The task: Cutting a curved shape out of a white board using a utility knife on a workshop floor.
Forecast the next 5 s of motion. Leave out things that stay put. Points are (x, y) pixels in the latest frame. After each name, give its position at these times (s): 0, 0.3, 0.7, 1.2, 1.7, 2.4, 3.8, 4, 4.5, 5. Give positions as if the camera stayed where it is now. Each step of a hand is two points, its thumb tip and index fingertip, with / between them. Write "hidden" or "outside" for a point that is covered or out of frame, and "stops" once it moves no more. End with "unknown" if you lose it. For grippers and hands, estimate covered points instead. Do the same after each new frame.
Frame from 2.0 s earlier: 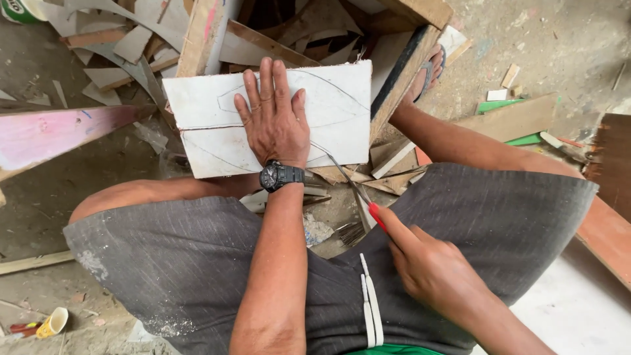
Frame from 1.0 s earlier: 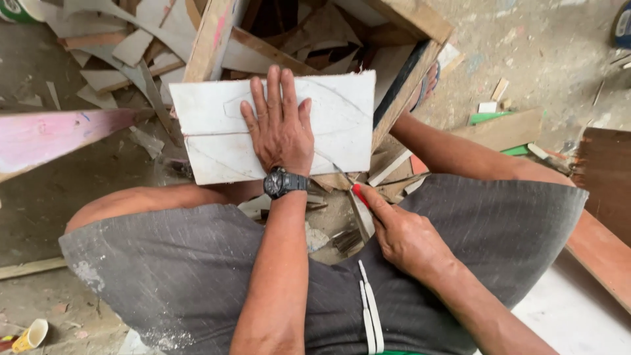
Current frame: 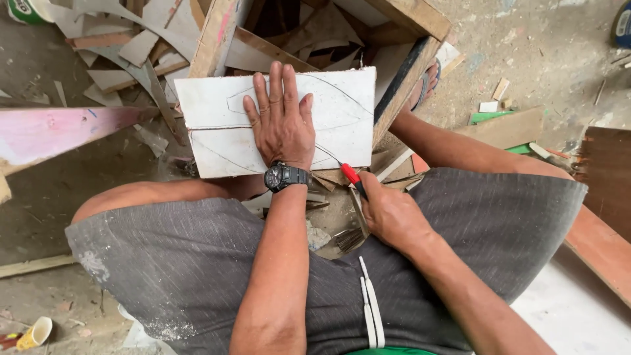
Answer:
red-handled keyhole saw: (350, 175) (353, 179) (353, 175) (350, 171) (350, 169) (349, 166) (359, 165) (360, 164) (358, 169) (348, 204)
white board with pencil outline: (323, 105) (320, 106) (318, 106) (308, 129) (308, 129) (308, 129) (308, 129) (308, 129) (308, 129) (343, 71)
pointed curved white board piece: (234, 152) (233, 152) (232, 153) (259, 149) (262, 172) (206, 213) (210, 87) (213, 82) (209, 78) (177, 95)
left hand: (308, 94)/(287, 67) (310, 93)/(285, 65) (310, 95)/(284, 65) (221, 136)/(164, 126) (230, 177)/(199, 170) (161, 252)/(134, 257) (208, 92)/(158, 82) (210, 84)/(182, 77) (206, 88)/(190, 85) (168, 106)/(144, 92)
right hand: (362, 200)/(363, 185) (364, 208)/(362, 181) (367, 199)/(368, 187) (365, 198)/(365, 187) (365, 195)/(363, 181) (366, 191)/(363, 176) (374, 188)/(368, 175) (372, 186)/(371, 179) (373, 190)/(365, 173) (361, 230)/(366, 226)

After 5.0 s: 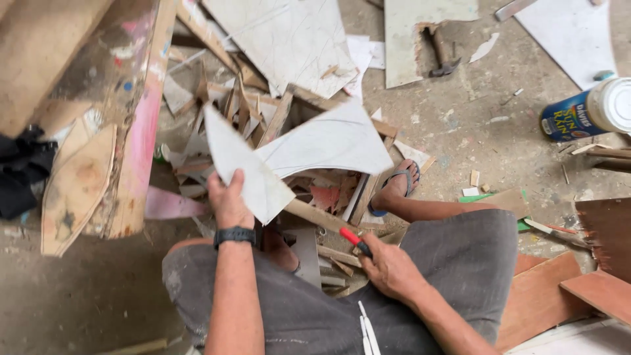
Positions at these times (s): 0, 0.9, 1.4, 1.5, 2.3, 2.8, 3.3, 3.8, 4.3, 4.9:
red-handled keyhole saw: (350, 237) (355, 234) (357, 230) (355, 229) (361, 224) (365, 223) (361, 225) (359, 228) (340, 232) (336, 232)
white board with pencil outline: (330, 143) (326, 112) (314, 116) stops
pointed curved white board piece: (245, 168) (263, 129) (251, 126) (240, 127) (307, 211) (293, 207) (301, 206) (328, 230) (328, 235) (324, 234)
left hand: (239, 171)/(228, 168) (248, 132)/(248, 129) (236, 130)/(237, 131) (226, 133)/(231, 136) (290, 217)/(283, 216) (290, 217)/(281, 225) (275, 202)/(268, 203) (303, 210)/(307, 212) (297, 202)/(304, 213) (295, 197)/(303, 217)
right hand: (363, 258)/(366, 254) (364, 251)/(366, 251) (364, 246)/(366, 243) (364, 248)/(366, 245) (363, 251)/(368, 237) (365, 248)/(369, 240) (361, 248)/(364, 238) (362, 250)/(365, 239) (348, 255)/(344, 220) (347, 257)/(336, 226)

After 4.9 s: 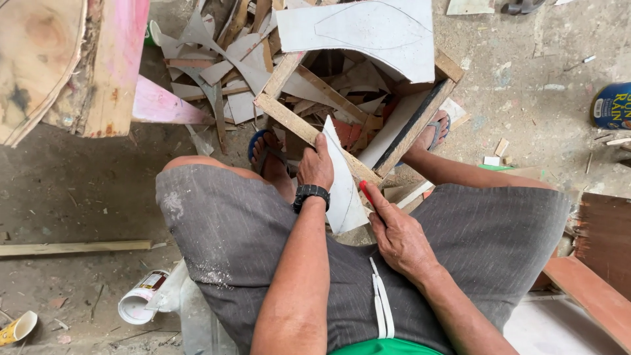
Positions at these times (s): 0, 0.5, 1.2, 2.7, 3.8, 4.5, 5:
red-handled keyhole saw: (365, 187) (364, 189) (364, 184) (371, 176) (366, 174) (371, 174) (374, 179)
left hand: (320, 134)/(320, 157) (320, 134)/(319, 158) (322, 132)/(318, 155) (315, 134)/(302, 143) (318, 144)/(313, 157) stops
right hand: (370, 217)/(366, 181) (373, 218)/(368, 181) (378, 218)/(367, 181) (392, 209)/(374, 170) (384, 206)/(370, 171) (389, 208)/(373, 173) (393, 213)/(376, 177)

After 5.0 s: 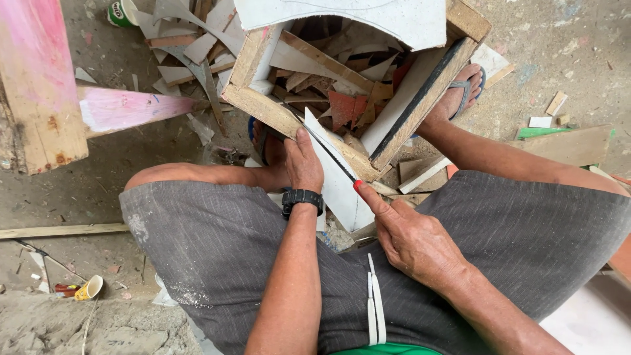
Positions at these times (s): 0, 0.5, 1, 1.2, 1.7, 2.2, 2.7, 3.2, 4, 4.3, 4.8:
red-handled keyhole saw: (358, 184) (357, 186) (357, 187) (356, 187) (357, 186) (352, 188) (352, 185) (352, 186) (326, 160) stops
right hand: (381, 223)/(359, 183) (381, 222)/(359, 184) (382, 223)/(357, 184) (381, 224)/(357, 185) (382, 222)/(357, 183) (374, 230)/(355, 187) (373, 227)/(355, 183) (369, 224)/(355, 181) (344, 197)/(329, 159) (341, 191)/(324, 151) (346, 191)/(329, 152)

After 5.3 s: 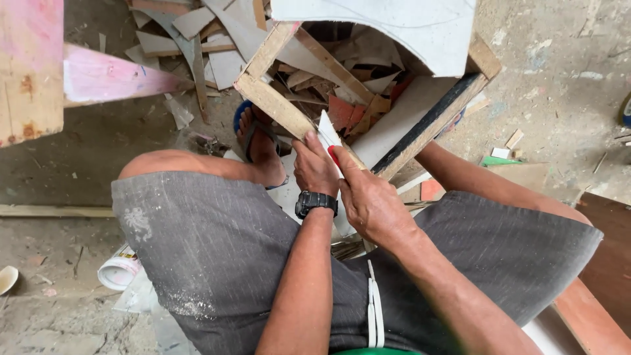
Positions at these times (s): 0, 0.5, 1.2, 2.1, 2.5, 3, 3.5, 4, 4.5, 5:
red-handled keyhole saw: (333, 153) (344, 143) (362, 189) (364, 194) (345, 175) (336, 156) (332, 151) (335, 152) (333, 152) (354, 181)
pointed curved white board piece: (332, 143) (343, 174) (344, 179) (343, 180) (338, 174) (332, 167) (328, 137) (333, 174) (330, 178) (336, 180)
left hand: (309, 133)/(310, 144) (308, 133)/(311, 141) (309, 132)/(311, 145) (308, 133)/(310, 143) (308, 134)/(310, 144) (307, 133)/(304, 139) (309, 132)/(306, 141) (319, 143)/(313, 149) stops
right hand: (339, 182)/(332, 146) (351, 175)/(345, 135) (377, 228)/(368, 186) (375, 235)/(367, 194) (363, 215)/(350, 174) (353, 191)/(338, 155) (339, 179)/(334, 145) (339, 178)/(337, 145) (341, 180)/(336, 145) (369, 217)/(357, 180)

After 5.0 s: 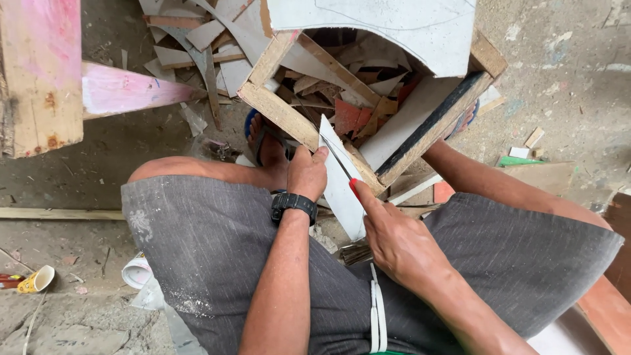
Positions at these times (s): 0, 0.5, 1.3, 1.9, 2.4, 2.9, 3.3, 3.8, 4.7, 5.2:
red-handled keyhole saw: (354, 184) (343, 168) (348, 173) (356, 181) (366, 197) (355, 182) (348, 173) (344, 168) (370, 205) (342, 168)
left hand: (325, 147)/(317, 156) (321, 146)/(316, 159) (323, 146)/(314, 152) (324, 146)/(314, 151) (324, 146)/(318, 147) (323, 143)/(306, 144) (323, 148)/(310, 153) (320, 143)/(315, 161) (320, 144)/(321, 168) (320, 144)/(318, 160)
right hand: (368, 220)/(357, 183) (362, 204)/(348, 170) (368, 208)/(353, 173) (377, 216)/(362, 183) (379, 235)/(370, 194) (373, 219)/(359, 183) (365, 207)/(353, 173) (365, 202)/(350, 171) (391, 253)/(374, 205) (366, 209)/(348, 167)

